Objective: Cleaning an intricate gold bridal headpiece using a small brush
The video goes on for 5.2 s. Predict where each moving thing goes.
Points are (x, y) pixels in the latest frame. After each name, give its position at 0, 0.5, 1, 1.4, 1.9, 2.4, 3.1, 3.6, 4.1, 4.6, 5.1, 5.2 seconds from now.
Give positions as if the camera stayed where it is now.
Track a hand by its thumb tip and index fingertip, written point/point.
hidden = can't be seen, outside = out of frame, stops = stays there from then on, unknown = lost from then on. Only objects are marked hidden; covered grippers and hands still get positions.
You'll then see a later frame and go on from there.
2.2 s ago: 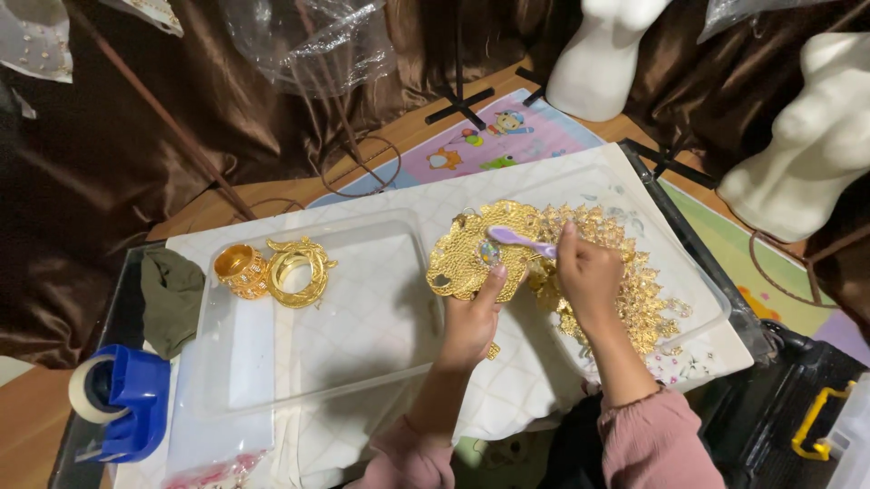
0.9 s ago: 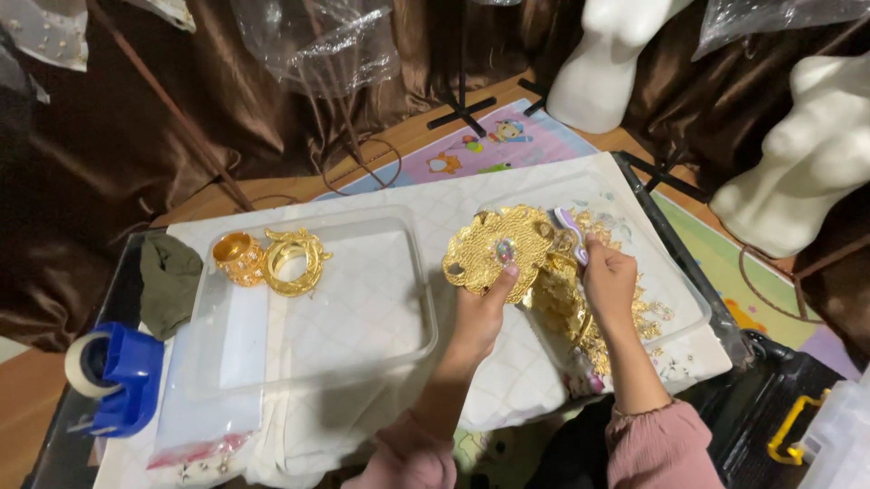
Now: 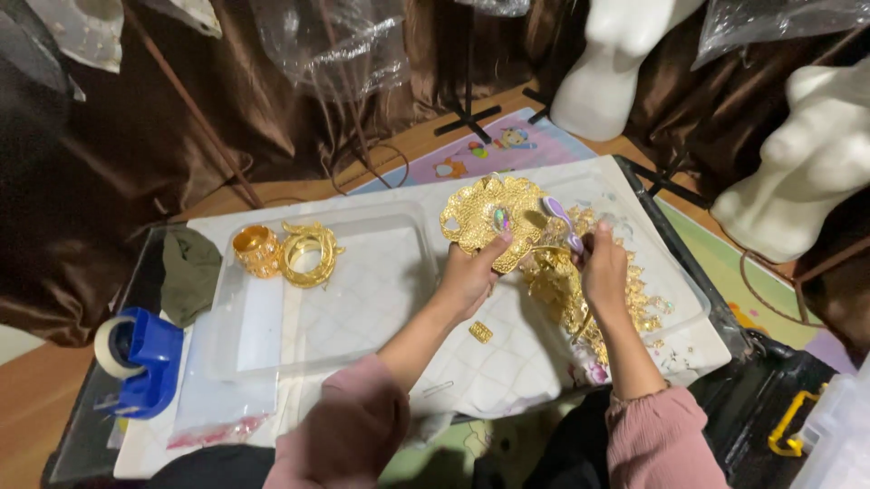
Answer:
scalloped gold ornament with central gem: (496, 220) (521, 217) (504, 197) (499, 197) (497, 201) (496, 211) (505, 217) (506, 231) (507, 229) (508, 239) (521, 254) (520, 253)
small purple brush: (567, 227) (573, 218) (572, 199) (535, 245) (569, 229) (570, 227) (553, 226) (539, 218) (545, 228) (549, 224) (588, 197) (590, 206)
left hand: (504, 245)/(496, 230) (539, 227)/(532, 215) (519, 221)/(511, 197) (508, 225)/(511, 209) (505, 225)/(515, 208) (501, 231)/(515, 217) (512, 244)/(506, 212) (508, 260)/(499, 231) (505, 268)/(498, 242) (502, 291)/(513, 274) (529, 295)/(522, 269) (526, 290)/(518, 269)
right hand: (602, 220)/(572, 254) (612, 215)/(577, 241) (585, 217)/(566, 218) (551, 248)/(548, 239) (586, 229)/(579, 229) (592, 221)/(581, 237) (586, 211)/(581, 254) (571, 208)/(566, 252) (575, 222)/(574, 262) (579, 215)/(570, 258) (608, 191)/(598, 229) (611, 198)/(597, 241)

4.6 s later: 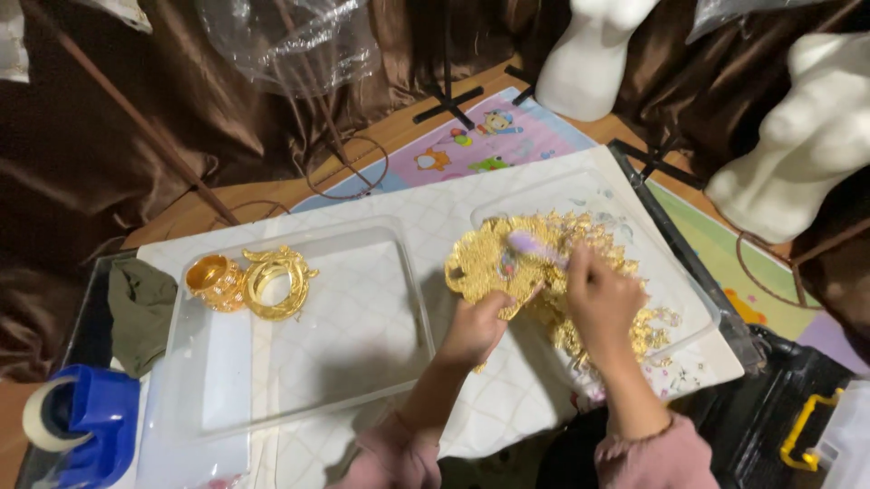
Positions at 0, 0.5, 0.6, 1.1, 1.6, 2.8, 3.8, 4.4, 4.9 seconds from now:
scalloped gold ornament with central gem: (502, 264) (517, 277) (516, 276) (520, 279) (523, 276) (514, 283) (502, 270) (505, 276) (510, 281)
small purple brush: (546, 251) (590, 221) (593, 233) (571, 255) (570, 246) (568, 281) (555, 254) (540, 269) (556, 253)
left hand: (498, 322)/(509, 303) (528, 324)/(519, 293) (525, 318)/(515, 292) (518, 324)/(511, 293) (524, 315)/(532, 324) (508, 311)/(512, 309) (509, 287)/(494, 254) (512, 292)/(501, 262) (516, 297)/(504, 267)
right hand: (580, 242)/(572, 289) (613, 215)/(603, 257) (617, 225)/(603, 273) (611, 233)/(606, 286) (605, 226)/(615, 268) (564, 266)/(550, 267) (596, 218)/(601, 279) (580, 241)/(581, 294) (601, 228)/(591, 280)

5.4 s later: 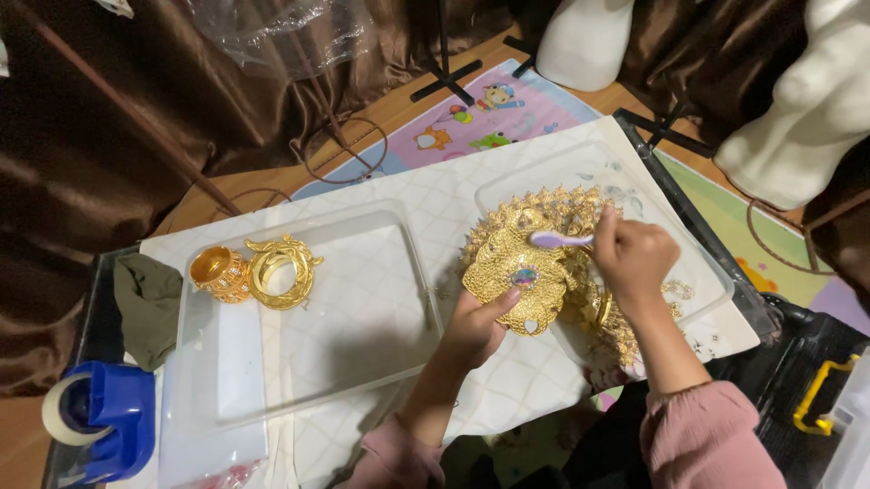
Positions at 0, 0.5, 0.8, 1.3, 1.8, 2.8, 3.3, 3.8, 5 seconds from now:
scalloped gold ornament with central gem: (518, 274) (515, 274) (514, 274) (511, 278) (508, 286) (503, 286) (507, 290) (509, 296) (505, 285)
small purple brush: (568, 240) (549, 257) (547, 254) (585, 236) (537, 254) (535, 271) (542, 271) (553, 254) (516, 266)
left hand: (515, 294)/(504, 260) (522, 295)/(505, 254) (518, 294)/(507, 260) (522, 282)/(501, 255) (510, 285)/(498, 268) (510, 287)/(485, 266) (522, 285)/(498, 266) (523, 297)/(496, 270) (510, 289)/(514, 283)
right hand: (610, 204)/(606, 256) (590, 219)/(598, 269) (587, 220)/(595, 269) (602, 213)/(600, 265) (569, 225)/(582, 268) (572, 241)/(586, 276) (573, 241)/(589, 283) (577, 226)/(592, 268) (545, 244)/(558, 282)

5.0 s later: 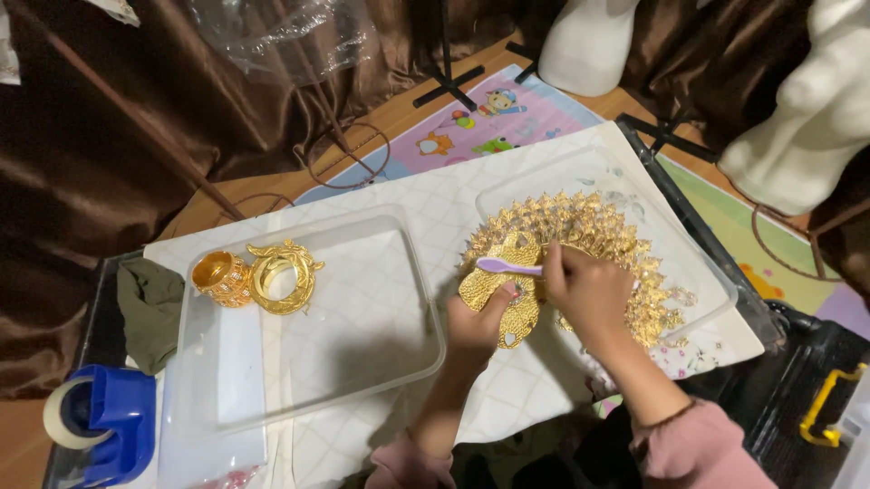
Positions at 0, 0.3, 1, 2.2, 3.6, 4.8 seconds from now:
scalloped gold ornament with central gem: (506, 288) (504, 286) (514, 283) (490, 264) (484, 266) (488, 218)
small purple brush: (517, 269) (528, 272) (577, 233) (580, 249) (563, 251) (550, 220)
left hand: (510, 292)/(515, 286) (517, 289)/(495, 270) (520, 289)/(506, 270) (507, 274)/(488, 245) (496, 271)/(480, 246) (499, 241)/(494, 231)
right hand: (546, 247)/(559, 285) (558, 244)/(569, 282) (611, 214)/(610, 258) (595, 226)/(594, 274) (587, 231)/(596, 279) (584, 201)/(583, 250)

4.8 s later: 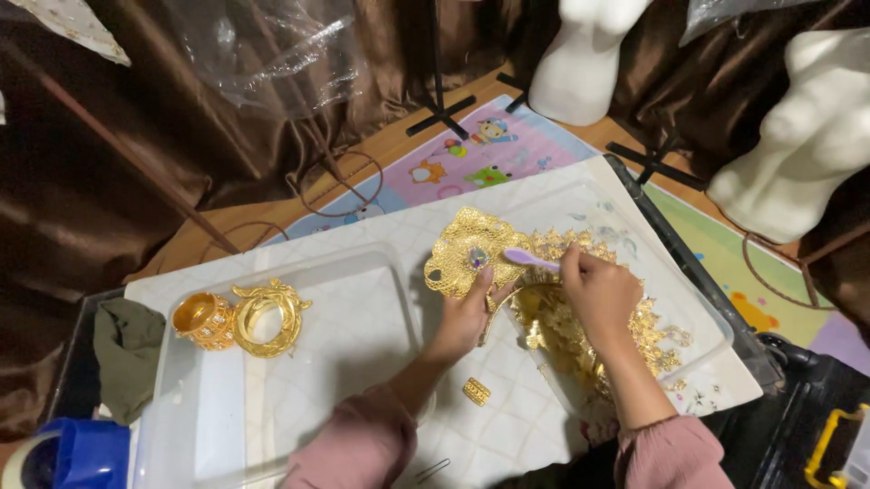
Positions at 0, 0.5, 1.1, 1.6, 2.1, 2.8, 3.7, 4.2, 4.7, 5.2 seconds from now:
small purple brush: (541, 262) (539, 261) (535, 262) (553, 248) (548, 254) (548, 248) (549, 258) (550, 240) (520, 247) (522, 263)
left hand: (489, 282)/(484, 270) (484, 272)/(475, 269) (497, 287)/(470, 259) (493, 258)/(488, 269) (490, 289)/(494, 276) (491, 291)/(492, 273) (494, 294)/(500, 284) (481, 273)/(466, 248) (473, 259)/(468, 248) (472, 259)/(466, 244)
right hand: (576, 243)/(576, 294) (576, 245)/(579, 294) (570, 241)/(571, 293) (585, 236)/(585, 282) (579, 240)/(578, 288) (588, 229)/(577, 276) (585, 233)/(577, 284) (567, 238)/(558, 243) (534, 258)/(534, 248) (541, 265)/(547, 266)

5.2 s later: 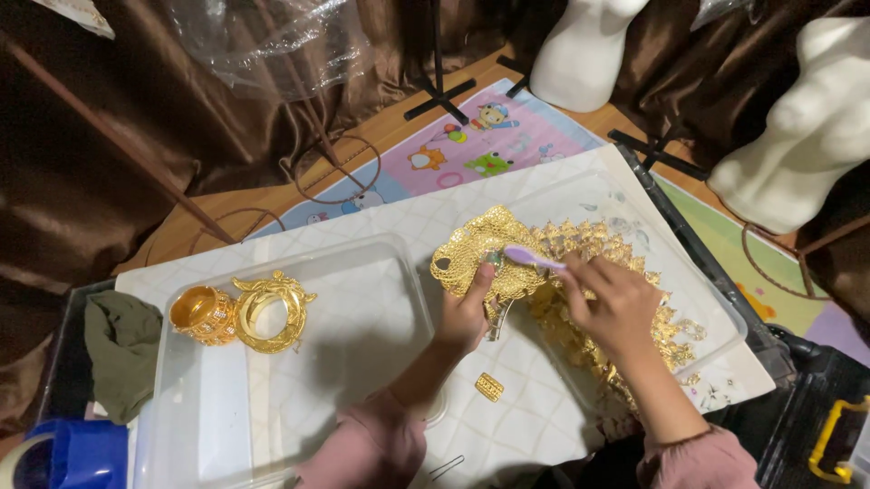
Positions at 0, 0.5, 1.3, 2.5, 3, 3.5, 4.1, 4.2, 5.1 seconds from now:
scalloped gold ornament with central gem: (489, 259) (492, 260) (494, 265) (490, 257) (506, 272) (515, 282) stops
small purple brush: (542, 262) (576, 237) (570, 233) (568, 246) (557, 269) (582, 244) (578, 248) (583, 256) (554, 254)
left hand: (493, 258)/(486, 242) (498, 254)/(497, 238) (506, 263)/(490, 244) (497, 257)/(492, 244) (517, 279)/(502, 248) (518, 286)/(510, 256) (511, 282)/(497, 251) (510, 281)/(496, 248) (519, 282)/(513, 258)
right hand: (563, 265)/(568, 266) (587, 248)/(590, 248) (585, 249)/(580, 248) (580, 254)/(585, 252) (569, 267)/(582, 266) (597, 250)/(603, 258) (597, 252)/(598, 261) (596, 259)/(597, 264) (572, 254)/(582, 263)

